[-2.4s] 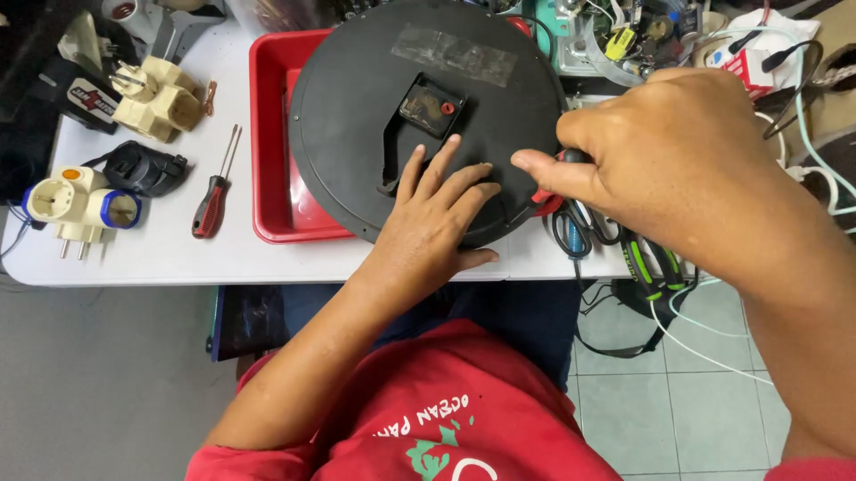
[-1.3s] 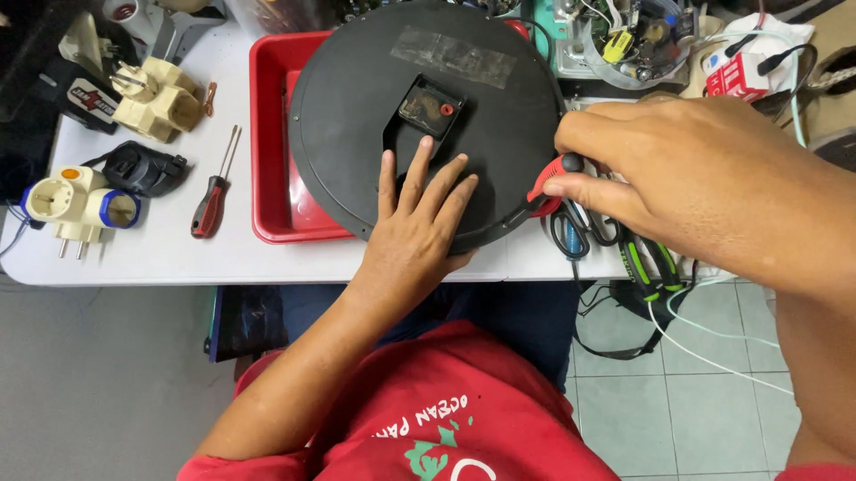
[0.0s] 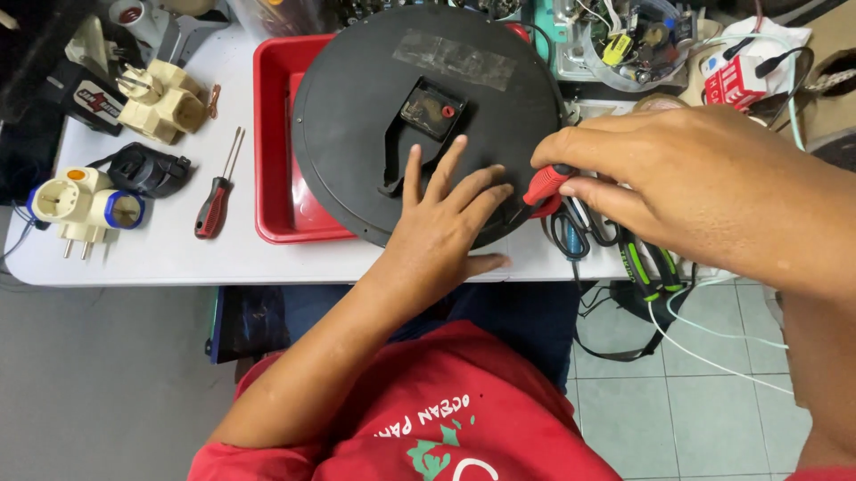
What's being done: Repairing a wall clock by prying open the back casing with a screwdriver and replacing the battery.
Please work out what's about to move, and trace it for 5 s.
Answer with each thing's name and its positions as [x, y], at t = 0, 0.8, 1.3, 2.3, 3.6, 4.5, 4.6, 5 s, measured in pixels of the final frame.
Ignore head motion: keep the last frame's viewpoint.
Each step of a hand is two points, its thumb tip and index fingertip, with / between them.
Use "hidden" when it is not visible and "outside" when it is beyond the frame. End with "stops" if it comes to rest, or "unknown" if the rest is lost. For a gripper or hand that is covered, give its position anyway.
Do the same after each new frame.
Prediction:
round black wall clock: [428, 130] [428, 130] [428, 130] [432, 123] [446, 138] stops
red screwdriver with ribbed grip and black cap: [546, 184] [545, 184] [546, 184] [712, 137] [545, 276] [611, 304] [608, 305] [596, 314]
left hand: [504, 263]/[506, 188] [464, 248]/[483, 174] [464, 248]/[485, 175] [407, 255]/[390, 196] [276, 95]/[275, 97] [242, 70]/[240, 68] [233, 80]/[234, 82] [344, 190]/[339, 175]
right hand: [570, 193]/[550, 180] [547, 199]/[600, 175] [542, 201]/[608, 180] [758, 128]/[732, 87] [503, 269]/[535, 241] [582, 279]/[598, 273] [579, 285]/[597, 275] [565, 305]/[578, 290]

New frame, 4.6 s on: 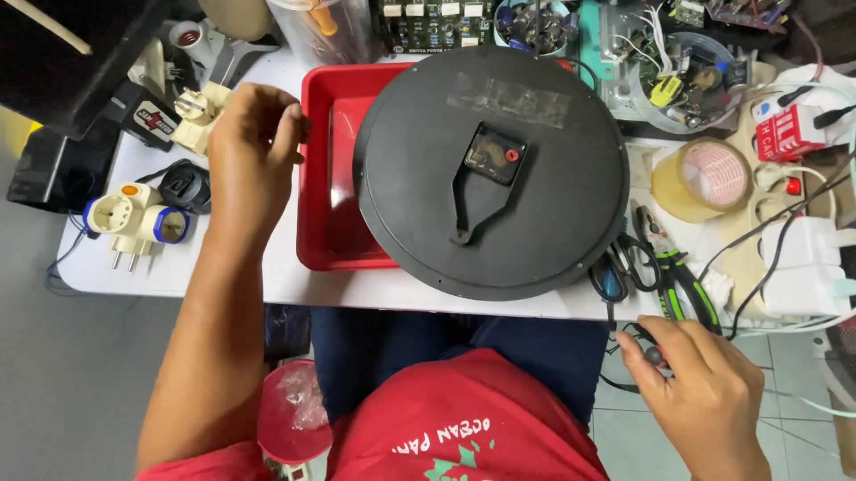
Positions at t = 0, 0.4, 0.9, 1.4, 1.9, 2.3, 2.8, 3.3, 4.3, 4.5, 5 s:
red screwdriver with ribbed grip and black cap: [654, 357] [642, 367] [628, 371] [610, 399] [570, 339] [567, 341] [571, 342] [549, 270] [438, 221] [443, 218] [457, 244]
tiny metal screw: hidden hidden hidden [446, 277] [449, 284] [454, 289] [458, 298] [456, 269] hidden hidden hidden
left hand: [293, 112]/[294, 114] [393, 224]/[388, 208] [422, 251]/[416, 230] [451, 283]/[437, 283] [452, 288]/[437, 288] [449, 290]/[445, 295] [449, 298]/[447, 302] [454, 277]/[443, 270] [445, 283]/[447, 275] stops
right hand: [623, 332]/[642, 323] [609, 354]/[623, 340] [624, 382]/[608, 331] [632, 427]/[627, 374] [601, 365]/[608, 332] [597, 369]/[605, 335] [600, 373]/[599, 331] [579, 285]/[564, 252] [433, 212]/[426, 200] [441, 209]/[432, 199] [456, 250]/[446, 232]

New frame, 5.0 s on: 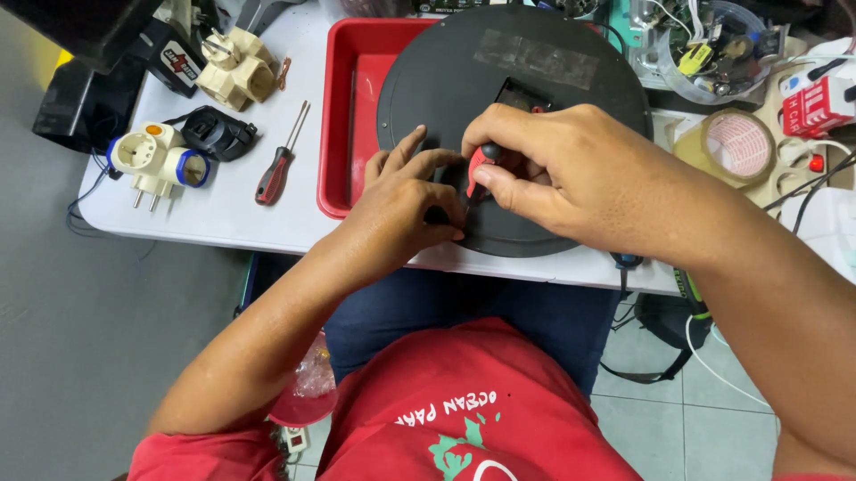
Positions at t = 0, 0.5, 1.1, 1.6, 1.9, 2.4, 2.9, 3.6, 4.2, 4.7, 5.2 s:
red screwdriver with ribbed grip and black cap: [479, 174] [486, 185] [476, 186] [480, 181] [482, 198] [486, 187] [481, 210] [482, 198] stops
left hand: [459, 241]/[459, 227] [449, 246]/[447, 217] [459, 264]/[448, 248] [473, 227]/[467, 215] [477, 229]/[472, 219] [474, 226]/[467, 221] [474, 228]/[475, 218] [480, 252]/[487, 249] stops
right hand: [478, 178]/[468, 163] [493, 193]/[483, 179] [456, 205]/[494, 172] [434, 195]/[516, 182] [510, 209]/[500, 203] [465, 206]/[504, 170] [450, 183]/[539, 181] [510, 198]/[502, 194] [458, 188]/[455, 157] [503, 205]/[488, 185] [483, 210]/[499, 191]

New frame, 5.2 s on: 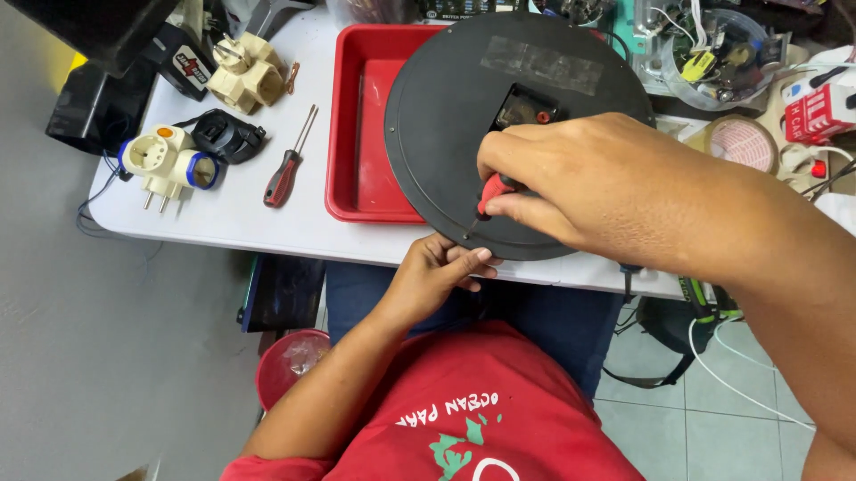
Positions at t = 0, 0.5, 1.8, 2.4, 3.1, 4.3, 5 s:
right hand: [491, 209]/[507, 190] [480, 188]/[494, 167] [468, 195]/[476, 170] [478, 210]/[504, 184] [506, 221]/[498, 212] [503, 214]/[498, 208] [487, 216]/[519, 191]

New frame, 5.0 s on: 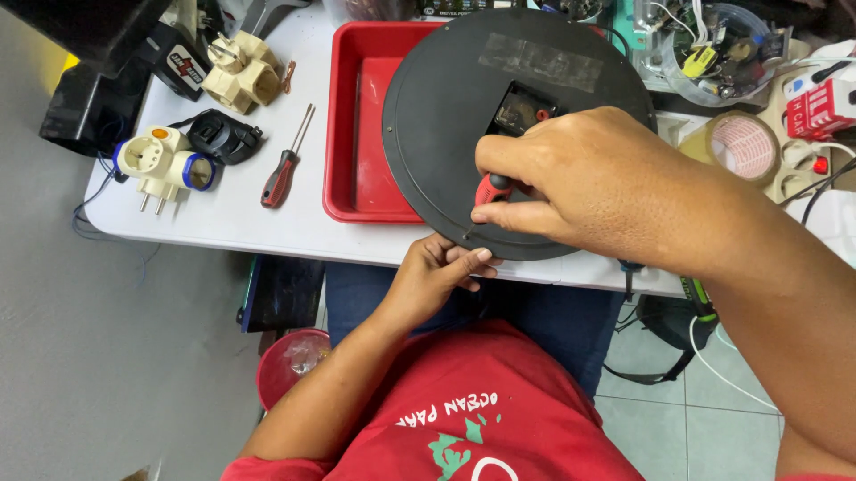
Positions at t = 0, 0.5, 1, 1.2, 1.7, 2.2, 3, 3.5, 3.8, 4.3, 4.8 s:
round black wall clock: [520, 134] [520, 134] [520, 134] [520, 134] [520, 134] [526, 134] [528, 104] [453, 169] [494, 251] [535, 169] [491, 57]
red screwdriver with ribbed grip and black cap: [490, 192] [481, 187] [723, 118] [673, 214] [628, 270] [602, 304] [585, 331] [608, 322] [645, 279] [714, 199] [793, 108]
left hand: [485, 254]/[487, 248] [486, 254]/[487, 251] [485, 256]/[490, 253] [474, 291]/[477, 281] [341, 102]/[364, 109] [422, 46]/[420, 82] [337, 40]/[355, 47] [195, 64]/[237, 4] [253, 162]/[283, 79] [362, 184]/[379, 164] [320, 77]/[338, 75]
right hand: [484, 215]/[516, 189] [476, 216]/[501, 186] [704, 127]/[705, 78] [640, 231]/[644, 228] [615, 297]/[586, 285] [592, 248]/[586, 257] [594, 265]/[578, 240] [668, 210]/[600, 183] [692, 186]/[666, 157] [730, 130]/[725, 80] outside

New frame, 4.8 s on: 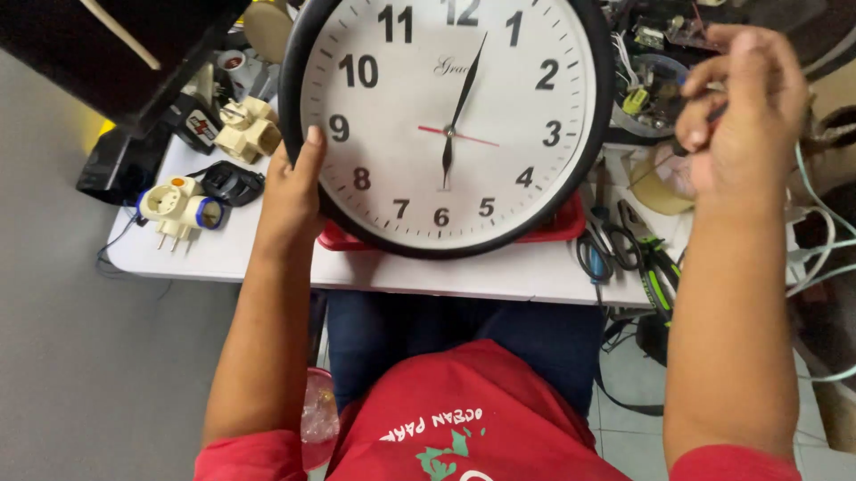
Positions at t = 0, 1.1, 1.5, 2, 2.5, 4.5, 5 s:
round black wall clock: [448, 107] [452, 68] [450, 69] [453, 71] [251, 95] hidden hidden
red screwdriver with ribbed grip and black cap: [695, 134] [619, 160] [633, 165] [626, 167] [617, 159] [526, 167] [526, 167]
left hand: [313, 128]/[329, 127] [323, 103]/[336, 87] [322, 103]/[337, 90] [323, 103]/[337, 92] [128, 184]/[142, 145] unknown
right hand: [742, 34]/[713, 40] [630, 144]/[633, 91] [638, 123]/[639, 93] [628, 130]/[629, 110] [609, 128]/[611, 113] [692, 66]/[683, 66] [652, 127]/[670, 112]

